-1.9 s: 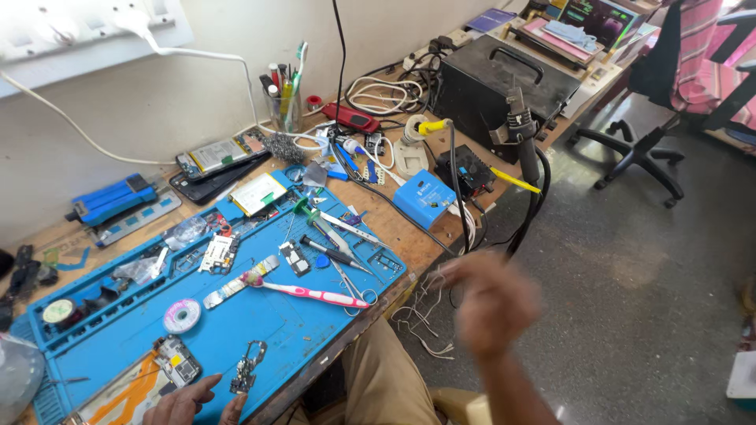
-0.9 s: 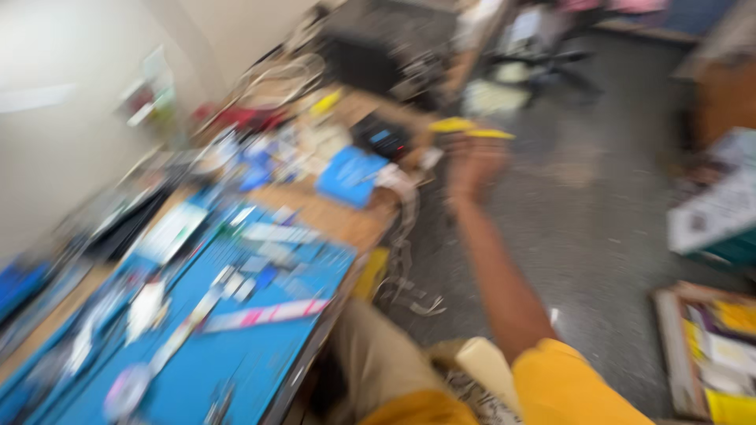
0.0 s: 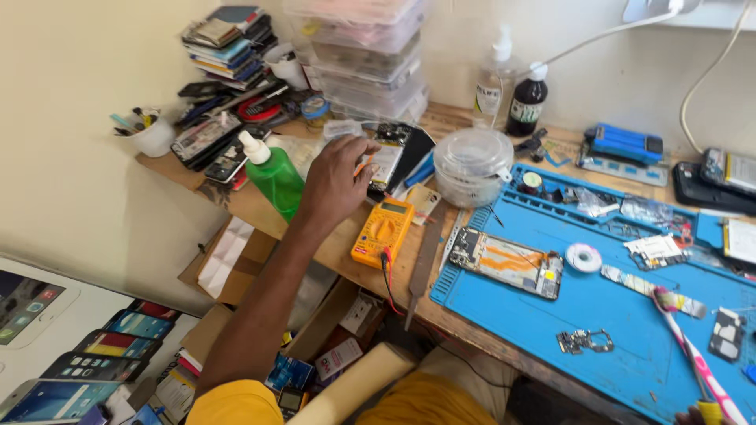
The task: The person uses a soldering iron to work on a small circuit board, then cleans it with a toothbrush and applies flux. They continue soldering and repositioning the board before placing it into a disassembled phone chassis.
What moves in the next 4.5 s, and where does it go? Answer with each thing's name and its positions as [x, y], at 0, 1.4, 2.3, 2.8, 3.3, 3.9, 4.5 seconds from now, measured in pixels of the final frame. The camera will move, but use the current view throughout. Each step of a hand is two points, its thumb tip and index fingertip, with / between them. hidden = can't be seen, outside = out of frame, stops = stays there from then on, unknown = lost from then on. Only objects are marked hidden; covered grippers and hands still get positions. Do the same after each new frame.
yellow soldering iron: [710, 412] outside [601, 421] outside outside outside [724, 412]
steel wool ball: hidden outside [523, 333] [524, 330] [356, 212] [348, 218] [348, 218]
left hand: [376, 170]/[376, 149] outside [500, 336]/[525, 292] [497, 338]/[523, 296] [349, 226]/[351, 202] [530, 322]/[540, 290] [523, 324]/[531, 293]
right hand: [698, 384]/[706, 380] outside [587, 406]/[589, 395] [582, 369]/[582, 360] outside outside [708, 392]/[731, 386]

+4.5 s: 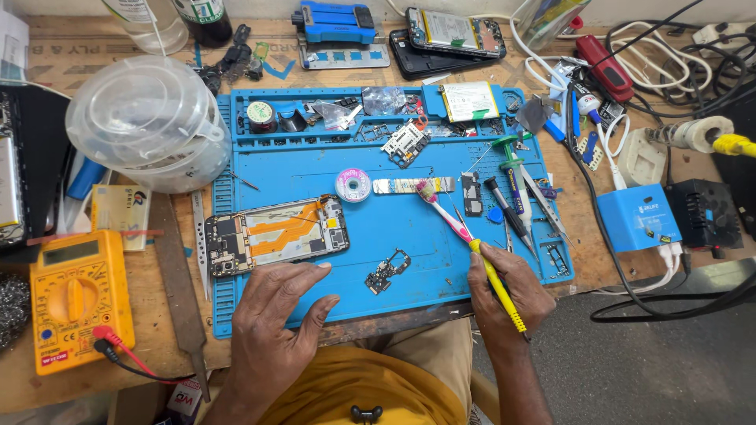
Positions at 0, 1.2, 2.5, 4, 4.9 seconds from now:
yellow soldering iron: [494, 280] [492, 276] [604, 242] [511, 264] [562, 267]
pink and white toothbrush: [458, 228] [458, 228] [565, 195] [559, 200] [559, 200]
left hand: [335, 300]/[325, 267] [337, 303]/[325, 270] [448, 185]/[456, 184] [441, 194]/[440, 187] [429, 178]/[435, 178]
right hand: [476, 254]/[487, 243] [474, 252]/[485, 242] [572, 226]/[586, 212] [487, 249]/[493, 232] [553, 253]/[540, 242]

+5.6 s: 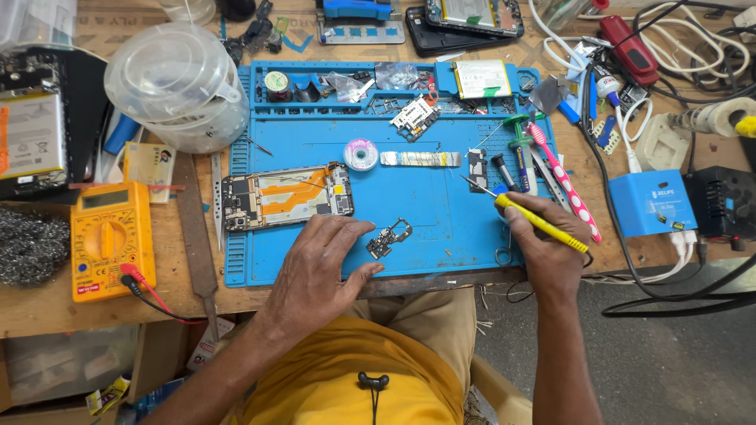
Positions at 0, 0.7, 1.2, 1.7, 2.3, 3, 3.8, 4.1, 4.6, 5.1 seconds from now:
yellow soldering iron: [534, 218] [528, 217] [537, 220] [520, 272] [491, 329] [510, 319] [466, 295] [459, 291] stops
left hand: [377, 270]/[368, 227] [376, 270]/[366, 226] [375, 269]/[367, 226] [372, 261]/[370, 231] [374, 268]/[369, 235] [375, 270]/[369, 236] [379, 262]/[381, 238] stops
right hand: [507, 211]/[512, 193] [501, 210]/[505, 192] [512, 211]/[514, 195] [502, 252]/[509, 239] [478, 315]/[493, 305] [497, 297]/[500, 287] [442, 274]/[448, 262] [435, 271]/[439, 260] stops

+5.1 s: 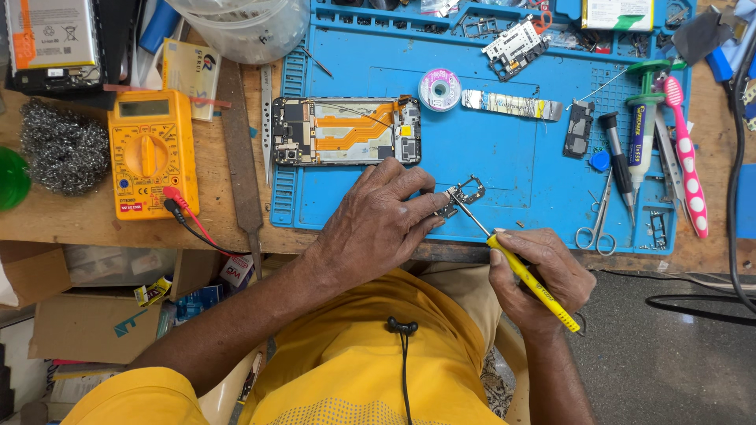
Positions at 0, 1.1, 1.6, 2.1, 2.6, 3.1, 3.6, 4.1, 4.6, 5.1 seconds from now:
yellow soldering iron: [522, 272] [525, 269] [530, 269] [526, 269] [527, 269] [529, 270] [531, 268] [527, 268] [552, 267] [541, 277]
right hand: [495, 244]/[505, 235] [498, 242]/[506, 233] [501, 242]/[509, 233] [498, 242]/[506, 233] [501, 242]/[508, 232] [501, 242]/[509, 231] [504, 242]/[511, 231] [500, 240]/[508, 231] [530, 241]/[535, 231] [509, 244]/[520, 234]

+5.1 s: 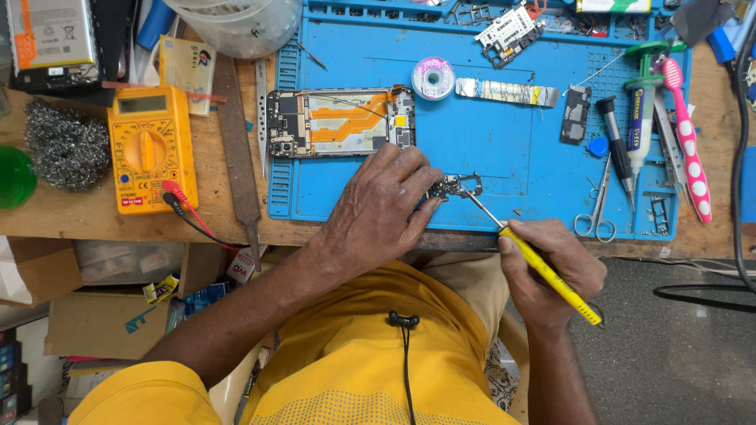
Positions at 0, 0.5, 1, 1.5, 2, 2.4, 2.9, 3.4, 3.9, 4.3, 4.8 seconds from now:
yellow soldering iron: [539, 263] [521, 262] [518, 261] [519, 260] [525, 261] [520, 261] [522, 261] [525, 260] [519, 260] [520, 260] [526, 260]
right hand: [506, 231]/[517, 220] [493, 230]/[502, 221] stops

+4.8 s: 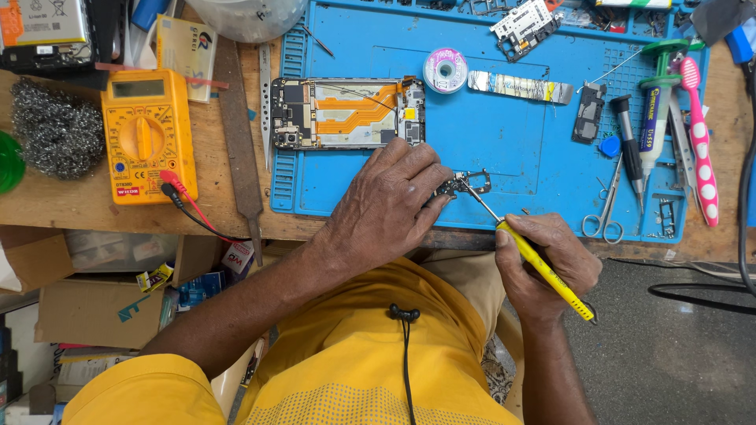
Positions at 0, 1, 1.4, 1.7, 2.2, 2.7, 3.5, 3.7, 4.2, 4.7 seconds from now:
yellow soldering iron: [534, 259] [534, 259] [529, 260] [534, 258] [535, 258] [555, 260] [575, 259] [564, 260] [537, 245] [564, 242]
small black circuit board: [463, 183] [463, 185] [463, 186] [462, 185] [463, 186] [463, 185] [455, 181] [449, 174] [446, 168] [447, 163]
left hand: [445, 203]/[446, 176] [445, 205]/[448, 176] [445, 206]/[448, 177] [444, 205]/[447, 176] [444, 205]/[446, 178] [444, 206]/[446, 175] [433, 205]/[474, 141] [453, 206]/[469, 121] [445, 201]/[452, 121] [446, 198]/[455, 108]
right hand: [503, 226]/[513, 218] [503, 226]/[512, 218] [500, 228]/[510, 220] [504, 227]/[512, 218] [503, 225]/[514, 217] [524, 227]/[532, 220] [549, 239]/[549, 230] [535, 231]/[540, 225] [508, 217]/[515, 206] [531, 213]/[537, 202]

